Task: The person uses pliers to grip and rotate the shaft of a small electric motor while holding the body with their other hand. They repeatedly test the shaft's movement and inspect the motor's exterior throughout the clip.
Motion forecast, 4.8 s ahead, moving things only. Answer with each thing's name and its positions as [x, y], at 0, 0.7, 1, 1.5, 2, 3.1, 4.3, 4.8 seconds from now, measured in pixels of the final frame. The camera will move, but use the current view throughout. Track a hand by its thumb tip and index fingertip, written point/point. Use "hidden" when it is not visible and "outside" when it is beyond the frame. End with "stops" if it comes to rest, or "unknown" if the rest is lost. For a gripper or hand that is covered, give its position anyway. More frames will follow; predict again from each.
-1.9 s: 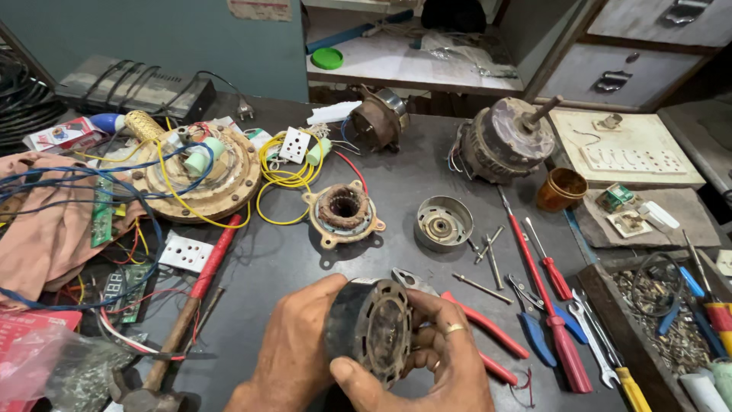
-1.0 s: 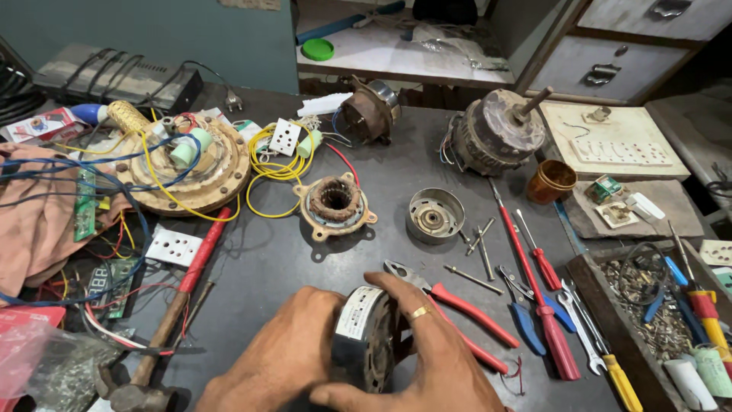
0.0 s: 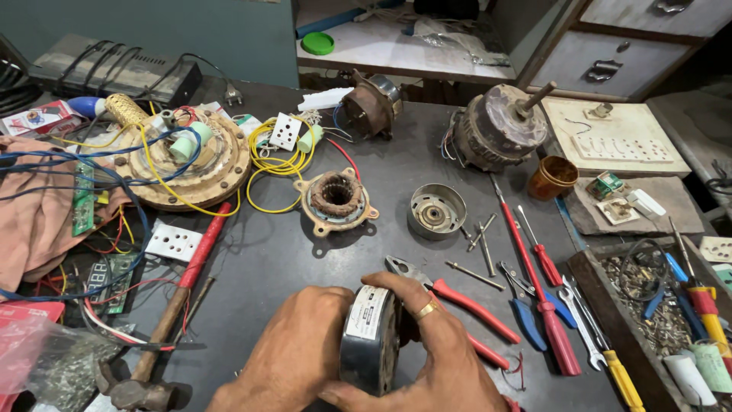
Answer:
small black electric motor with white label: [371, 339] [367, 344] [369, 332] [369, 337] [364, 359] [366, 371] [376, 342] [385, 325]
left hand: [345, 331]/[350, 315] [349, 332]/[341, 326] [347, 331]/[338, 325] [341, 334]/[338, 316] [345, 361]/[350, 335] [364, 371]/[368, 335] [355, 377]/[367, 298] [351, 333]/[356, 302]
right hand: [339, 397]/[368, 281] [331, 399]/[365, 284] [333, 357]/[359, 298] [333, 385]/[368, 283] [337, 400]/[357, 304] [350, 408]/[359, 311] [347, 391]/[380, 280] [350, 356]/[383, 278]

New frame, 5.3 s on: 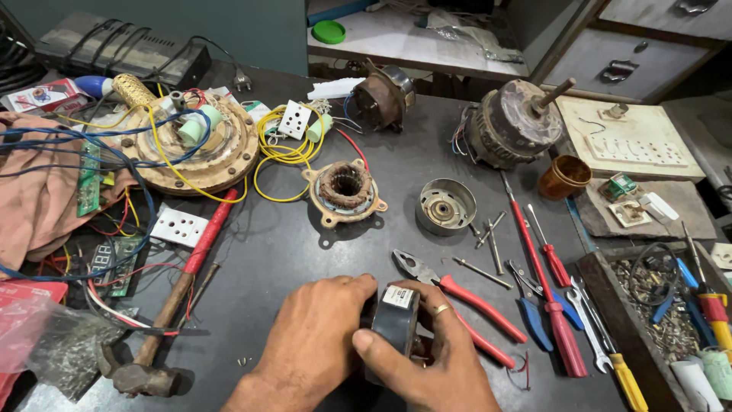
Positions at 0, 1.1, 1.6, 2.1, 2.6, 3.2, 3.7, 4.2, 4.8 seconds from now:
small black electric motor with white label: [392, 325] [387, 325] [358, 289] [355, 282] [357, 284] [357, 286] [369, 299] [379, 302] [341, 301]
left hand: [358, 325]/[366, 298] [348, 328]/[355, 313] [333, 298]/[327, 265] [329, 293]/[325, 259] [330, 291]/[326, 258] [328, 290]/[326, 257] [348, 305]/[348, 268] [334, 312]/[346, 283] [334, 308]/[344, 273]
right hand: [364, 338]/[389, 285] [362, 326]/[381, 290] [425, 292]/[415, 263] [408, 315]/[395, 274] [410, 325]/[393, 282] [412, 316]/[403, 286] [382, 349]/[414, 239] [384, 336]/[398, 267] [361, 332]/[376, 254]

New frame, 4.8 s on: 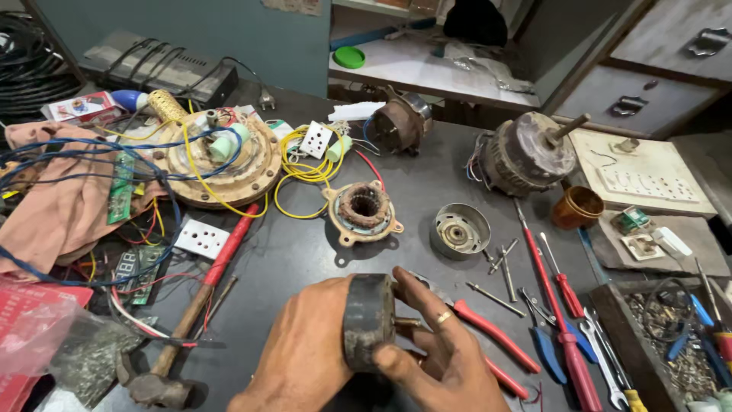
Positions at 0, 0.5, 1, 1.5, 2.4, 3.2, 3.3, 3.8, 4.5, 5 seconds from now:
small black electric motor with white label: [369, 320] [372, 303] [378, 311] [370, 308] [362, 294] [364, 296] [364, 297] [362, 290] [353, 283] [357, 287]
red-handled combination pliers: [461, 315] [461, 315] [461, 315] [461, 315] [461, 315] [461, 315] [461, 315] [550, 295] [440, 330] [434, 328]
left hand: [364, 327]/[373, 293] [363, 303]/[363, 278] [351, 313]/[360, 283] [349, 308]/[357, 282] [355, 299]/[355, 269] [362, 301]/[355, 282] [360, 302]/[352, 287] [358, 300]/[347, 283] [366, 288]/[340, 272] [376, 303]/[352, 279]
right hand: [389, 353]/[403, 276] [433, 339]/[422, 292] [417, 328]/[416, 301] [469, 301]/[439, 319] [593, 215]/[611, 201] [472, 367]/[493, 292] [472, 369]/[490, 295] [560, 327]/[538, 298] [438, 361]/[441, 332] [429, 354]/[440, 313]

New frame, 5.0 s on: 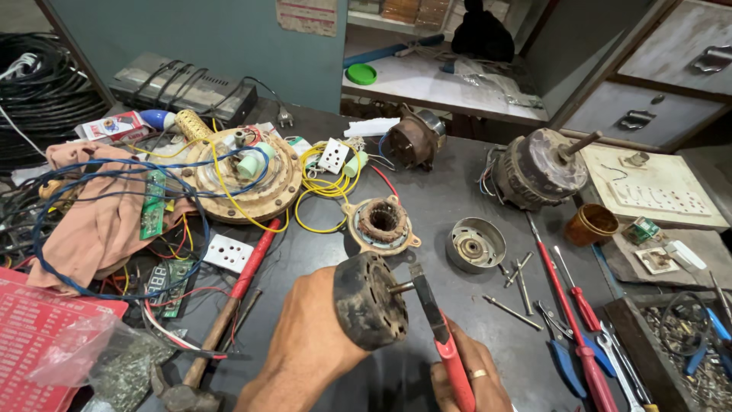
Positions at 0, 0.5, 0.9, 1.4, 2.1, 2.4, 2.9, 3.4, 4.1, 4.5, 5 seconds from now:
small black electric motor with white label: [371, 301] [373, 302] [372, 306] [371, 306] [368, 306] [371, 311] [373, 350] [362, 312] [395, 274] [381, 292] [393, 281]
red-handled combination pliers: [445, 341] [455, 333] [456, 334] [455, 340] [444, 361] [452, 363] [465, 389] [444, 370] [493, 370] outside outside
left hand: [390, 317]/[365, 293] [399, 322]/[379, 290] [398, 331]/[382, 302] [399, 328]/[378, 302] [393, 322]/[359, 309] [387, 342]/[355, 330] [372, 400]/[385, 373] [373, 327]/[342, 325] [396, 300]/[375, 280] [369, 353]/[363, 329] [390, 305]/[366, 287]
right hand: [438, 366]/[449, 325] [441, 357]/[464, 308] [443, 360]/[466, 307] [438, 363]/[468, 332] [434, 380]/[444, 357] [445, 400]/[447, 357] [453, 393]/[443, 351] [425, 411]/[432, 363] [443, 385]/[447, 350] [455, 392]/[454, 358] [447, 394]/[448, 369]

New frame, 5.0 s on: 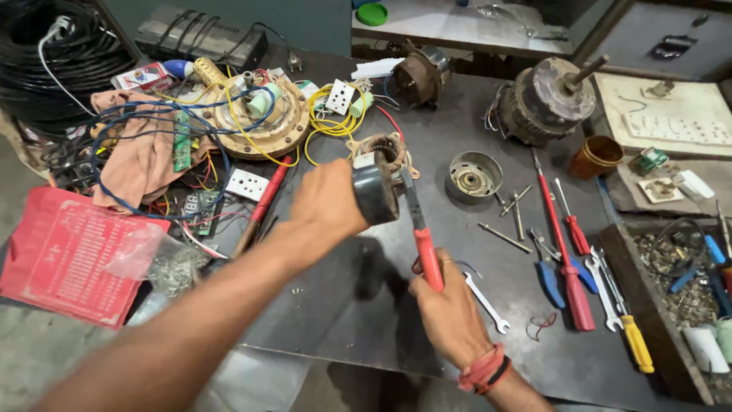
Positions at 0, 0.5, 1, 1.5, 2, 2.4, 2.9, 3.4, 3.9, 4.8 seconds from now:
red-handled combination pliers: [423, 238] [441, 224] [419, 217] [424, 215] [417, 219] [419, 221] [415, 230] [422, 222] stops
left hand: [371, 208]/[351, 194] [377, 230]/[378, 198] [387, 179]/[364, 166] [370, 224]/[362, 190] [380, 217]/[380, 186] [384, 199]/[368, 178] [370, 212]/[357, 197] [390, 228]/[388, 196] [389, 235]/[395, 190] [372, 243]/[382, 204]
right hand: [417, 278]/[421, 261] [445, 265]/[449, 238] [418, 258]/[427, 245] [427, 252]/[431, 227] [420, 257]/[426, 238] [413, 261]/[420, 249] [413, 268]/[421, 257] [421, 260]/[430, 241] [418, 256]/[425, 238] [416, 256]/[422, 230]

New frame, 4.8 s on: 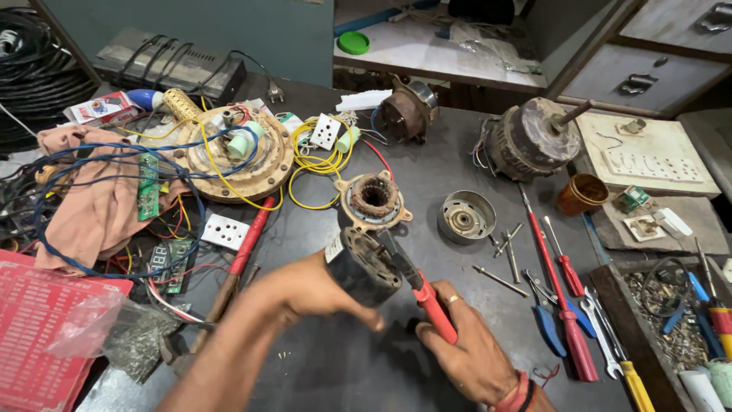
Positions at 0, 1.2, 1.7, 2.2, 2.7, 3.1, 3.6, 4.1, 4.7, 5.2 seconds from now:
small black electric motor with white label: [363, 265] [352, 244] [354, 244] [353, 246] [350, 261] [346, 264] [362, 238] [322, 224] [354, 269] [381, 293]
red-handled combination pliers: [424, 293] [408, 289] [409, 288] [407, 288] [407, 302] [413, 307] [420, 283] [443, 283] [444, 291] [446, 283]
left hand: [374, 322]/[380, 271] [342, 258]/[335, 247] [336, 254]/[332, 247] [337, 256]/[332, 249] [345, 298]/[343, 275] [326, 320]/[323, 295] [363, 262]/[358, 239] [301, 226]/[303, 224] [366, 285]/[346, 272] [392, 313]/[379, 283]
right hand: [420, 330]/[425, 298] [416, 337]/[403, 311] [418, 337]/[410, 294] [411, 336]/[409, 297] [409, 345]/[407, 308] [417, 347]/[420, 297] [416, 331]/[412, 302] [436, 335]/[426, 303] [443, 299]/[462, 273] [428, 304]/[419, 275]

